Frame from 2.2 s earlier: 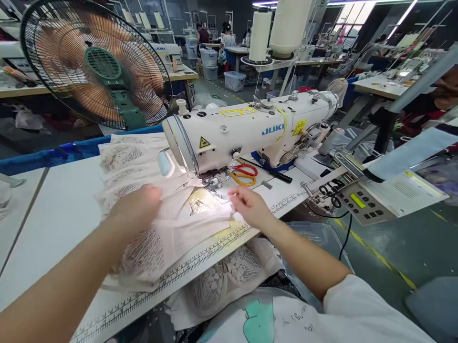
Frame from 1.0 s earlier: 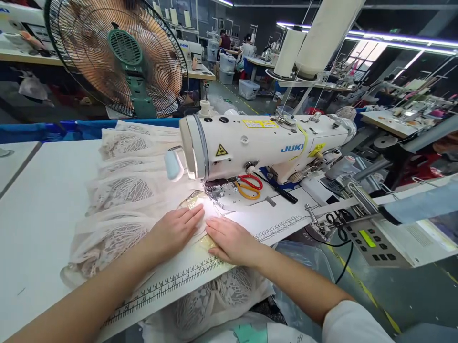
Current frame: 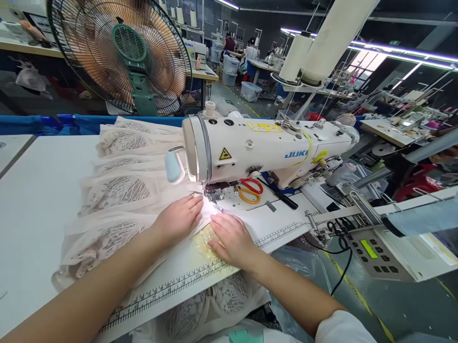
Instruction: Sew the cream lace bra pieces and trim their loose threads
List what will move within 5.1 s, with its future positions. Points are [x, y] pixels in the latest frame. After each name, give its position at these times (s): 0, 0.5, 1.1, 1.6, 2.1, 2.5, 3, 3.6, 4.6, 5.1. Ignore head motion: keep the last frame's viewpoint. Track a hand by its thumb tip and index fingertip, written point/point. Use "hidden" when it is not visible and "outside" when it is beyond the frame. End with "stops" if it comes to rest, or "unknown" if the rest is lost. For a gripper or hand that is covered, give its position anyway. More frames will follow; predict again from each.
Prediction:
cream lace bra: [127, 217] [125, 218] [127, 216] [129, 206] [131, 202] [130, 198] [127, 205] [128, 167] stops
cream lace bra: [211, 305] [211, 305] [211, 305] [211, 305] [211, 305] [211, 305] [211, 305] [211, 310] [116, 262] [110, 257]
left hand: [201, 213]/[203, 204] [201, 214]/[203, 205] [201, 213]/[204, 204] [203, 212]/[204, 208] [198, 214]/[207, 211] [195, 204]/[203, 202] [164, 236]/[154, 251] [142, 304]/[157, 272] unknown
right hand: [206, 244]/[207, 225] [208, 243]/[207, 227] [208, 241]/[208, 228] [204, 242]/[206, 223] [207, 242]/[208, 223] [207, 241]/[209, 222] [225, 277]/[215, 264] [245, 280]/[241, 279] [203, 217]/[198, 218] [205, 225]/[201, 221]

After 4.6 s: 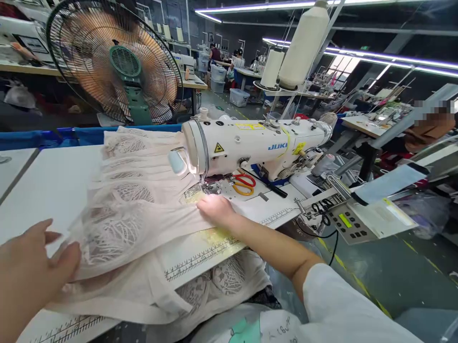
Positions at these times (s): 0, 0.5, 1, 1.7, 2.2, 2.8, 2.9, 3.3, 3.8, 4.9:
cream lace bra: [129, 252] [123, 248] [127, 240] [125, 234] [126, 235] [126, 227] [127, 225] [127, 217] [139, 230] [138, 225]
right hand: [203, 209]/[199, 211] [206, 216]/[201, 213] [216, 225]/[212, 217] [214, 224]/[209, 217] [213, 225]/[206, 221] [216, 222]/[209, 221] [216, 221]/[210, 221] [215, 221]/[209, 220] [191, 260]/[186, 247] [211, 212]/[211, 210]

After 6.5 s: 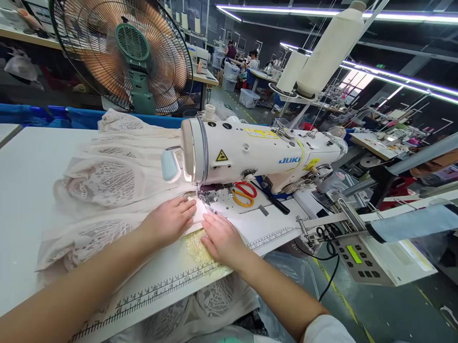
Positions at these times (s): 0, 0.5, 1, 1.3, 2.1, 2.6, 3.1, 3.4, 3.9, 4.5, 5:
cream lace bra: [114, 214] [111, 213] [111, 210] [111, 210] [113, 201] [113, 195] [113, 199] [117, 188] [114, 161] stops
cream lace bra: [195, 307] [195, 307] [195, 307] [195, 307] [195, 307] [195, 307] [195, 307] [194, 315] [200, 318] [188, 331] [87, 274]
left hand: [192, 219]/[195, 212] [195, 212]/[197, 205] [195, 214]/[198, 207] [196, 211]/[198, 205] [191, 215]/[198, 214] [191, 204]/[195, 203] [126, 250]/[127, 242] [126, 232]/[125, 216] outside [161, 325]/[181, 279] [56, 222]/[75, 212]
right hand: [201, 240]/[198, 225] [202, 238]/[200, 226] [203, 238]/[200, 231] [202, 237]/[198, 227] [201, 237]/[199, 224] [201, 236]/[200, 225] [232, 305]/[230, 299] [232, 287]/[230, 283] [234, 289]/[231, 278] [226, 293]/[222, 272] [191, 222]/[185, 224]

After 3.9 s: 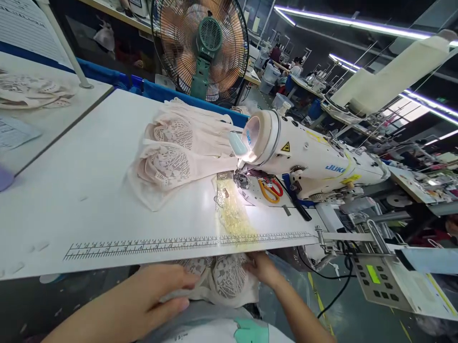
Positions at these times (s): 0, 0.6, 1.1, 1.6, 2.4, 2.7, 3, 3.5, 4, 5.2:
cream lace bra: [211, 278] [228, 270] [153, 208] [163, 197] [165, 192] [164, 190] [164, 190] [164, 188] [165, 182] [164, 186]
left hand: [182, 296]/[198, 280] [223, 251]/[224, 233] [158, 159]/[159, 158] [164, 154]/[156, 143] [228, 197]/[230, 191] [232, 194]/[230, 188] [232, 195]/[229, 190] [234, 190]/[233, 184] [228, 186]/[231, 185] [217, 183]/[228, 190]
right hand: [245, 266]/[242, 257] [267, 251]/[256, 239] [228, 196]/[223, 196] [242, 194]/[236, 196] [234, 216]/[233, 215] [230, 223]/[229, 218] [227, 230]/[229, 222] [229, 224]/[229, 212] [219, 218]/[223, 202] [247, 220]/[243, 213]

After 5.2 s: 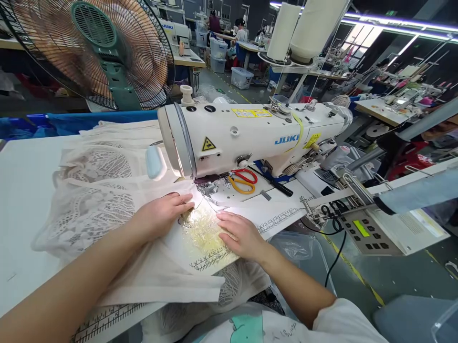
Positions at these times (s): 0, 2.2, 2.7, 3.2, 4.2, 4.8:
cream lace bra: [107, 243] [124, 252] [125, 243] [110, 243] [113, 234] [114, 226]
right hand: [220, 235]/[215, 228] [192, 259]/[196, 252] [174, 262]/[180, 243] [196, 265]/[197, 245] [198, 254]/[196, 228] [193, 248]/[192, 221]

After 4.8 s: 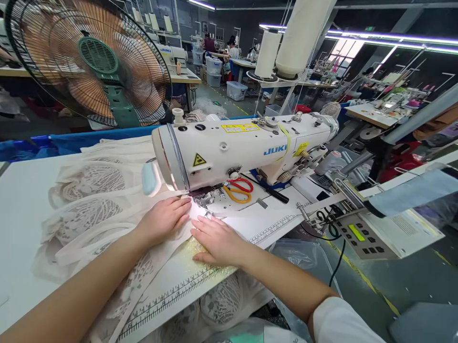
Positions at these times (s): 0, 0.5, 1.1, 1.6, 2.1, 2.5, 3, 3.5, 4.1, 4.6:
cream lace bra: [111, 243] [111, 234] [104, 227] [98, 231] [91, 224] [87, 228] stops
cream lace bra: [202, 311] [202, 311] [202, 311] [202, 311] [202, 320] outside [148, 325] [110, 276] [102, 268] [97, 268]
left hand: [188, 214]/[192, 207] [189, 232]/[199, 225] [179, 213]/[190, 210] [165, 226]/[162, 234] [122, 266]/[126, 246] outside/[183, 318] outside/[115, 277] [58, 261]/[71, 238] [194, 222]/[197, 213] [194, 219]/[196, 209]
right hand: [191, 262]/[189, 234] [194, 245]/[196, 222] [185, 240]/[193, 219] [230, 320]/[230, 308] [238, 293]/[233, 277] outside [215, 259]/[208, 250] [191, 221]/[189, 222] [207, 240]/[201, 234] [208, 245]/[202, 237]

